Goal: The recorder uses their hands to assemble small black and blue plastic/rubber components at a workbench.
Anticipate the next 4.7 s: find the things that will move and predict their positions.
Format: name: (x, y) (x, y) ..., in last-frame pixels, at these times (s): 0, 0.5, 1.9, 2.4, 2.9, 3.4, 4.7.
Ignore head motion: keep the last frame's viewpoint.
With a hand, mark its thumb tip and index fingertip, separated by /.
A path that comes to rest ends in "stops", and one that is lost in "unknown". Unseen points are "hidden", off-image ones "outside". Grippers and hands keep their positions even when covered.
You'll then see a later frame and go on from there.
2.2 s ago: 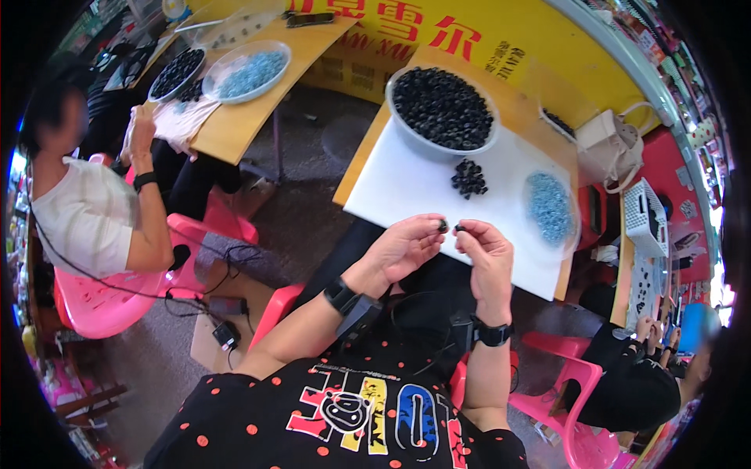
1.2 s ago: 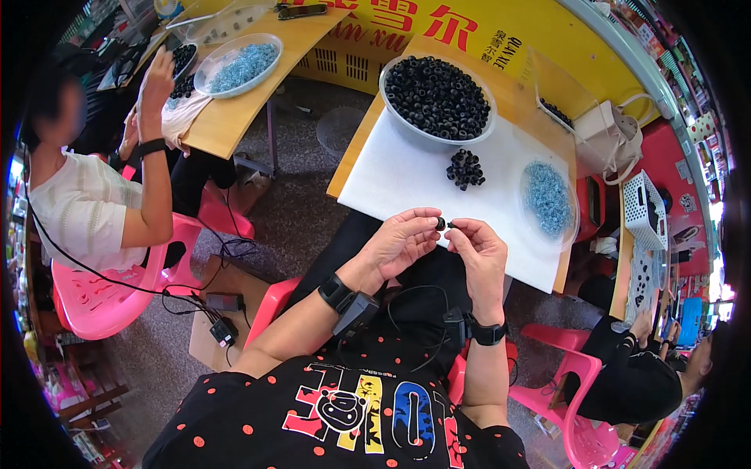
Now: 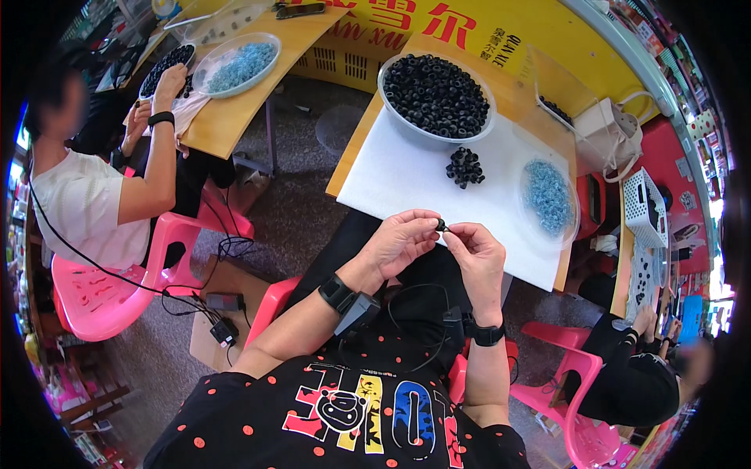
black ring-shaped cap: (440, 225) (442, 228) (435, 244) (436, 239) (435, 236) (430, 239) (433, 247)
left hand: (431, 221)/(436, 216) (433, 224)/(439, 219) (426, 241)/(433, 232) (428, 235)/(436, 228) (427, 236)/(435, 228) (420, 238)/(427, 228) (427, 240)/(440, 233)
right hand: (449, 236)/(451, 229) (447, 239)/(450, 233) (427, 253)/(430, 233) (429, 249)/(434, 227) (439, 247)/(445, 240) (428, 249)/(432, 237) (426, 257)/(429, 233)

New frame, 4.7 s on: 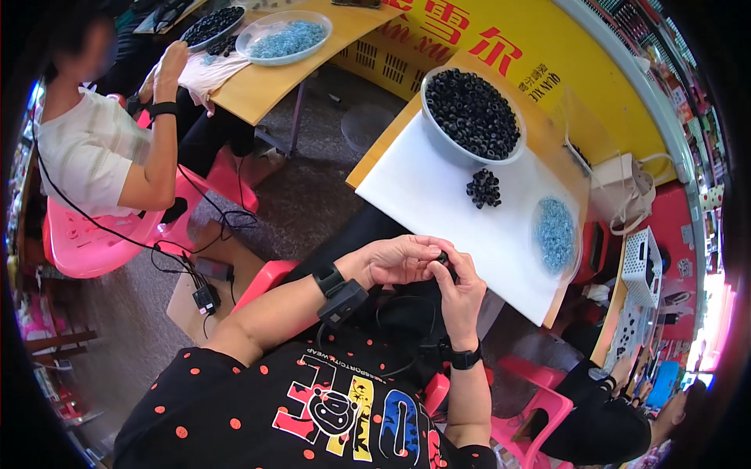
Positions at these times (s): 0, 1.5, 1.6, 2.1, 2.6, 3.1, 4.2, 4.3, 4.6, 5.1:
black ring-shaped cap: (442, 257) (448, 250) (447, 251) (442, 253) (448, 248) (440, 252) (446, 270) (447, 274) (449, 276) (455, 256)
left hand: (438, 248)/(451, 245) (442, 244)/(446, 241) (441, 244)/(446, 241) (435, 245)/(436, 246) (440, 246)/(445, 244) (431, 249)/(436, 250) (440, 266)/(453, 255) (441, 270)/(455, 259) (442, 272)/(460, 260) (445, 249)/(453, 243)
right hand: (433, 265)/(442, 243) (444, 259)/(452, 258) (444, 260)/(451, 259) (438, 264)/(452, 262) (447, 255)/(444, 267) (435, 261)/(445, 269) (439, 279)/(442, 260) (438, 281)/(443, 263) (438, 281)/(445, 265) (452, 273)/(467, 262)

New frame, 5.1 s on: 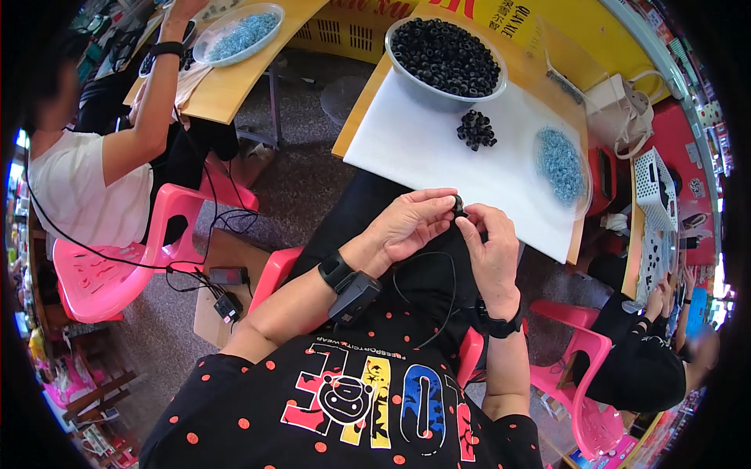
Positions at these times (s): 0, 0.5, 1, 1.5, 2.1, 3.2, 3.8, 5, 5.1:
black ring-shaped cap: (458, 204) (458, 214) (457, 213) (452, 218) (451, 214) (445, 222) (450, 214) (438, 191) (445, 190)
small black plug: hidden hidden hidden hidden hidden (451, 230) (454, 224) (486, 191) (488, 193)
left hand: (446, 199)/(453, 192) (448, 209)/(451, 205) (446, 210)/(453, 207) (444, 212)/(446, 211) (442, 208)/(445, 206) (437, 212)/(441, 216) (442, 209)/(445, 209) (430, 188)/(436, 188) (436, 187)/(442, 186)
right hand: (458, 222)/(471, 208) (454, 223)/(465, 227) (457, 220)/(455, 238) (446, 228)/(457, 237) (449, 227)/(457, 226) (450, 239)/(457, 237) (455, 232)/(460, 218) (491, 198)/(492, 189) (491, 199)/(492, 190)

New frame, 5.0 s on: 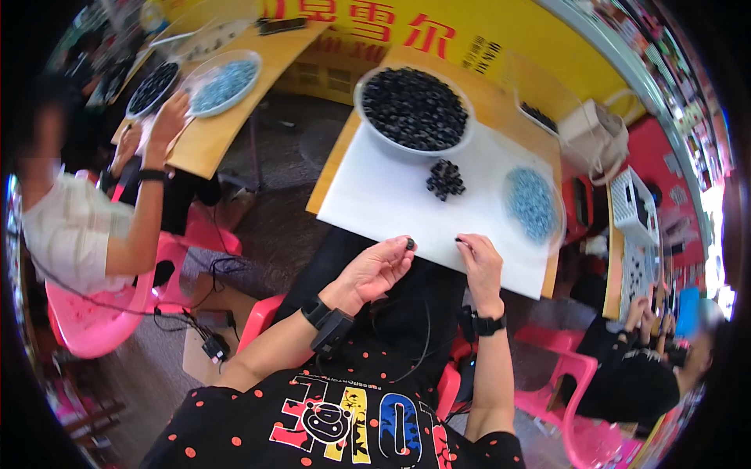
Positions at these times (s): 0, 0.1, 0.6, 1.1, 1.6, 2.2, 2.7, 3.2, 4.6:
black ring-shaped cap: (410, 244) (417, 243) (420, 241) (416, 250) (418, 252) (425, 258) (422, 260) (456, 233) hidden
small black plug: (458, 239) (459, 243) (424, 245) (417, 255) hidden hidden hidden hidden hidden
left hand: (402, 242)/(408, 241) (407, 241)/(413, 239) (409, 237)/(414, 235) (408, 245)/(411, 247) (409, 250)/(413, 249) (419, 255)/(423, 247) (415, 256)/(424, 251) (401, 238)/(428, 246) (417, 229)/(424, 231)
right hand: (462, 246)/(464, 237) (462, 248)/(463, 239) (427, 249)/(427, 242) (420, 259)/(423, 252) (419, 262)/(423, 249) (420, 269)/(421, 245) (418, 268)/(419, 249) (460, 236)/(457, 220) (432, 247)/(437, 224)

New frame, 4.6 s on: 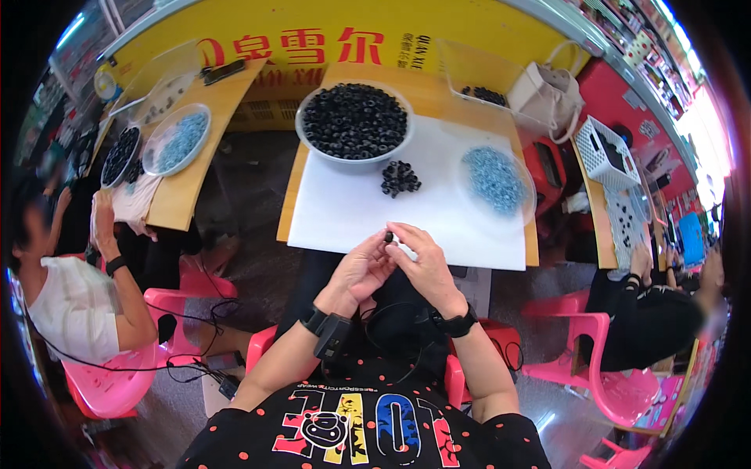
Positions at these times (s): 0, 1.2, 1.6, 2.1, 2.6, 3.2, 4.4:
black ring-shaped cap: (388, 237) (369, 207) (370, 209) (392, 238) (383, 240) (391, 241) (374, 215)
small translucent blue insert: hidden hidden hidden (419, 223) (406, 236) (393, 240) hidden
left hand: (381, 233)/(389, 234) (361, 208)/(367, 203) (363, 210)/(370, 204) (382, 239)/(391, 228) (378, 244)/(385, 231) (381, 243)/(389, 232) (366, 215)/(373, 211)
right hand: (397, 247)/(397, 224) (479, 186)/(480, 183) (477, 186)/(478, 181) (423, 225)/(420, 215) (411, 240)/(409, 230) (398, 245)/(398, 233) (423, 190)/(421, 183)

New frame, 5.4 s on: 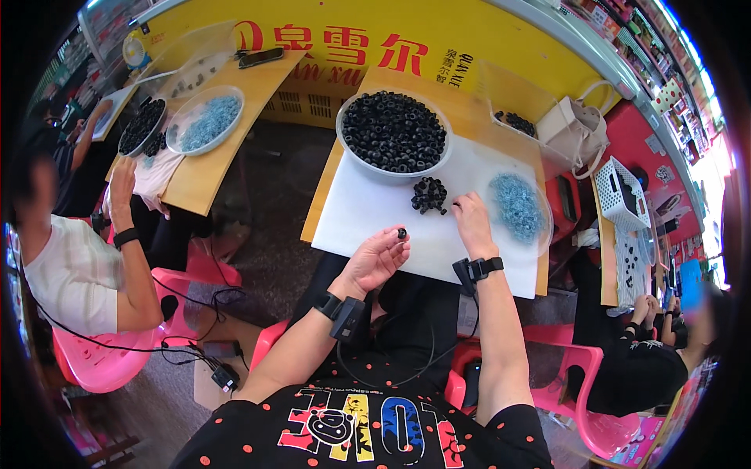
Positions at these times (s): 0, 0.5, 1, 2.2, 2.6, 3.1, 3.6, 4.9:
black ring-shaped cap: (401, 233) (411, 245) (416, 252) (416, 270) (413, 273) (411, 280) (410, 277) (411, 264)
small black plug: hidden (442, 249) (425, 254) hidden hidden hidden hidden hidden
left hand: (392, 234)/(400, 227) (402, 243)/(409, 239) (407, 251)/(411, 247) (409, 268)/(413, 263) (407, 271)/(414, 261) (403, 275)/(409, 275) (400, 274)/(409, 270) (404, 263)/(410, 255)
right hand: (456, 206)/(456, 200) (449, 244)/(443, 240) (429, 260)/(428, 250) (414, 277)/(416, 261) (410, 284)/(407, 265) (407, 287)/(407, 271) (404, 287)/(404, 267) (414, 279)/(421, 262)

